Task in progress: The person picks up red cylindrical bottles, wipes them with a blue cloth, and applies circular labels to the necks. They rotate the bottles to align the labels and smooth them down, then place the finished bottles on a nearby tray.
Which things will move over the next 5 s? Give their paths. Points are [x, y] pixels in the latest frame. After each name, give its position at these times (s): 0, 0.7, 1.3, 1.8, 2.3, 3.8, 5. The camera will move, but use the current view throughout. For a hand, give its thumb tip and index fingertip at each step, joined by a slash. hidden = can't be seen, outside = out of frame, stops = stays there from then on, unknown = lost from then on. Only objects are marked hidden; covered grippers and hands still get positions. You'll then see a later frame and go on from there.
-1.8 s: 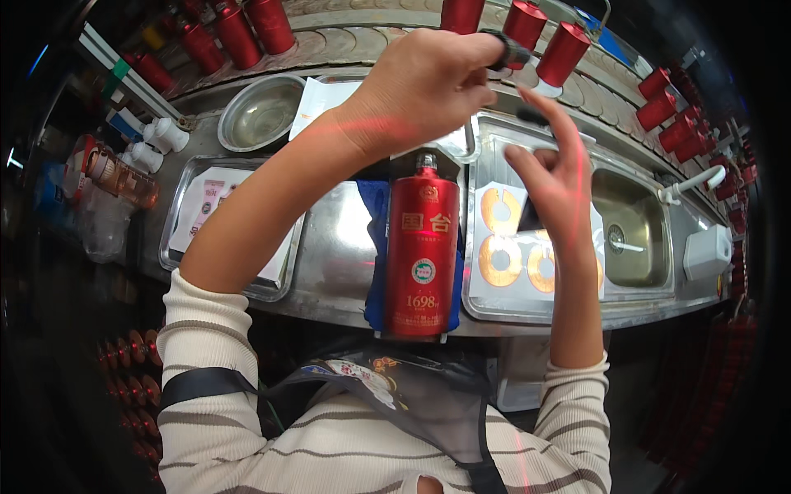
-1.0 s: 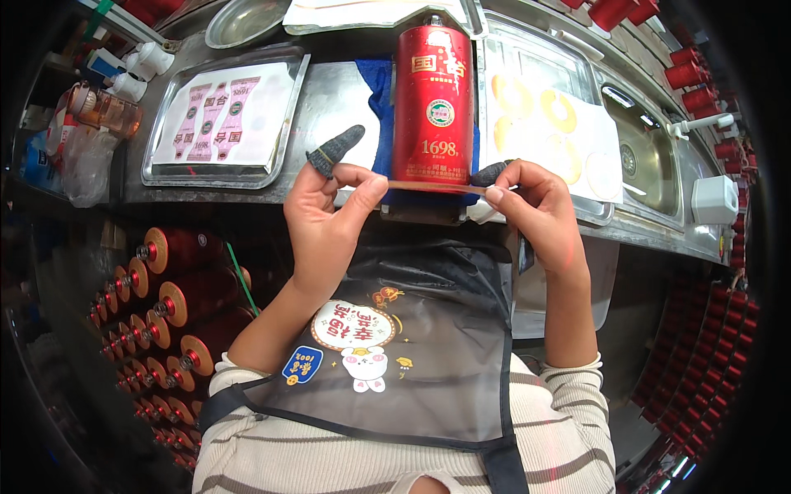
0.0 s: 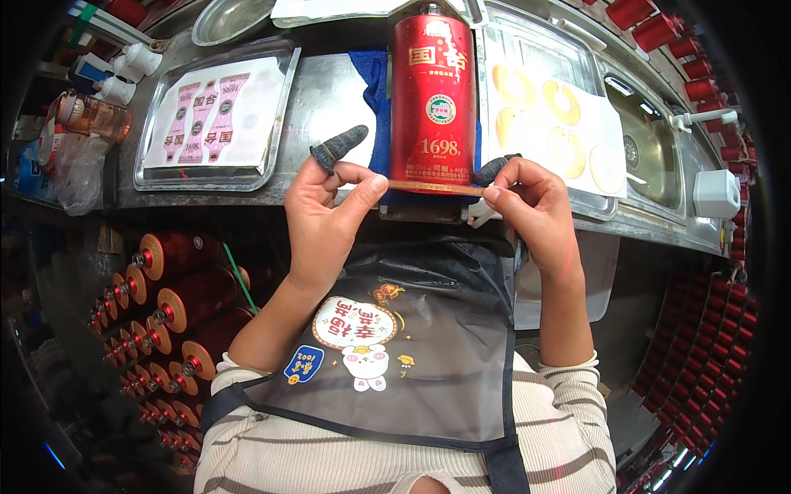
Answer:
thin gold label strip: [435, 188] [434, 188] [433, 189] [440, 190] [443, 189] [462, 189] [452, 181]
left hand: [380, 180]/[360, 135] [385, 180]/[370, 141] [387, 181]/[371, 138] [396, 173]/[373, 123] [423, 179]/[394, 125] [405, 169]/[400, 128] [415, 224]/[394, 226]
right hand: [485, 190]/[497, 197] [480, 189]/[490, 195] [474, 188]/[484, 195] [492, 178]/[484, 185] [462, 185]/[478, 183] [476, 180]/[490, 173] [477, 178]/[493, 175]

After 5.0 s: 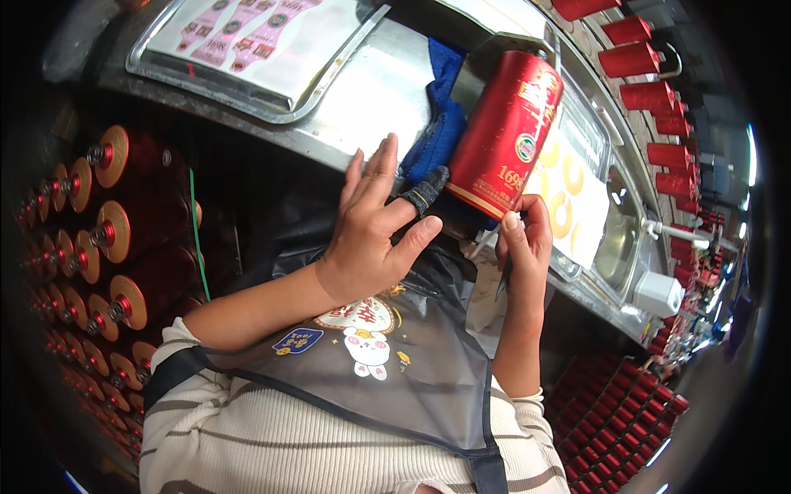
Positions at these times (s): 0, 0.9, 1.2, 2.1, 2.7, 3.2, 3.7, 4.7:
red liquor bottle: [507, 133] [500, 119] [492, 117] [486, 123] [493, 120] [483, 123] [495, 125] [495, 123]
left hand: [435, 228]/[405, 221] [476, 230]/[482, 209] [464, 202]/[474, 167] [416, 219]/[443, 190] [474, 212]/[476, 194] [415, 214]/[422, 187] [472, 220]/[488, 212] [460, 214]/[475, 209]
right hand: [504, 210]/[511, 212] [488, 218]/[497, 202] [482, 220]/[496, 199] [505, 222]/[508, 232] [496, 219]/[496, 225] stops

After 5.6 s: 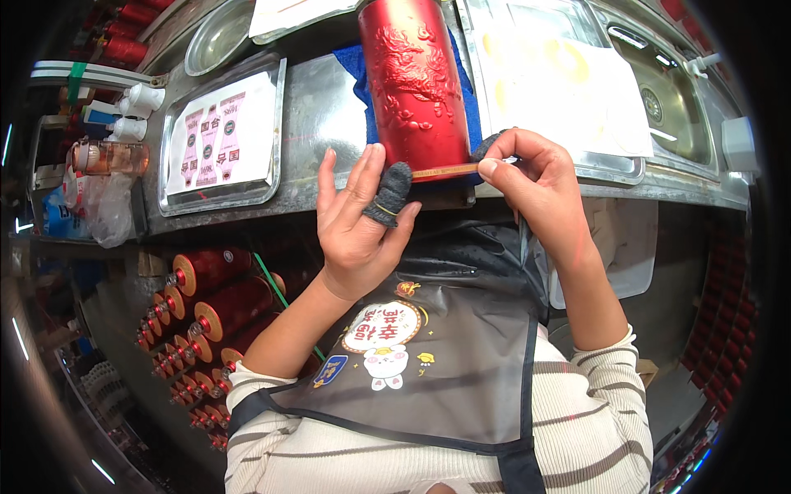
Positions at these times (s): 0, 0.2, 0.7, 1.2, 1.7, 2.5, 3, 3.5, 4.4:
thin gold label strip: [442, 172] [451, 169] [433, 171] [418, 176] [455, 169] [439, 177] [434, 178] [434, 175] [450, 168]
dark flat scraper card: [524, 240] [526, 239] [513, 238] [507, 241] [500, 243] hidden hidden hidden [503, 241]
left hand: [408, 204]/[401, 179] [413, 199]/[420, 170] [430, 181]/[406, 128] [406, 213]/[397, 181] [448, 177]/[437, 130] [408, 215]/[397, 187] [405, 219]/[397, 188] [401, 218]/[396, 182] [441, 208]/[454, 185]
right hand: [481, 166]/[485, 171] [483, 167]/[487, 171] [470, 168]/[474, 172] [432, 167]/[477, 160] [477, 170]/[480, 155] [409, 178]/[458, 133] [404, 173]/[451, 130] [405, 173]/[448, 133] [503, 167]/[496, 146]

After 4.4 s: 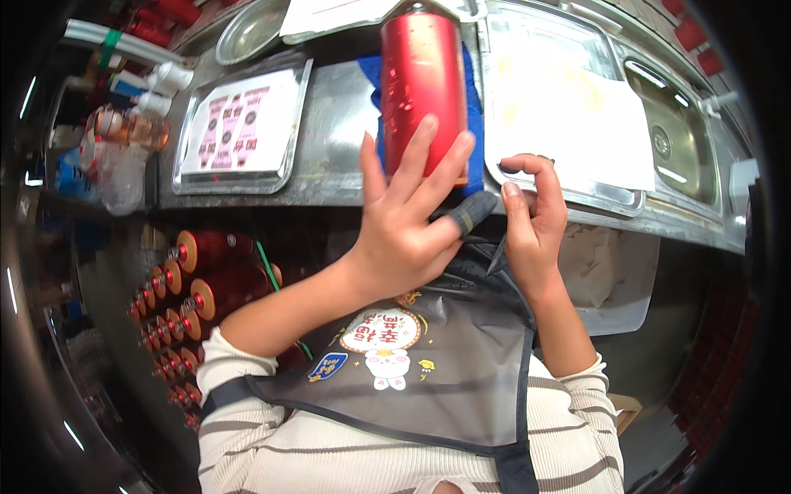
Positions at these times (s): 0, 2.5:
red liquor bottle: [424, 96] [451, 110]
thin gold label strip: [455, 182] [475, 187]
left hand: [443, 218]/[457, 198] [417, 9]/[399, 14]
right hand: [506, 186]/[501, 164] [459, 202]/[488, 105]

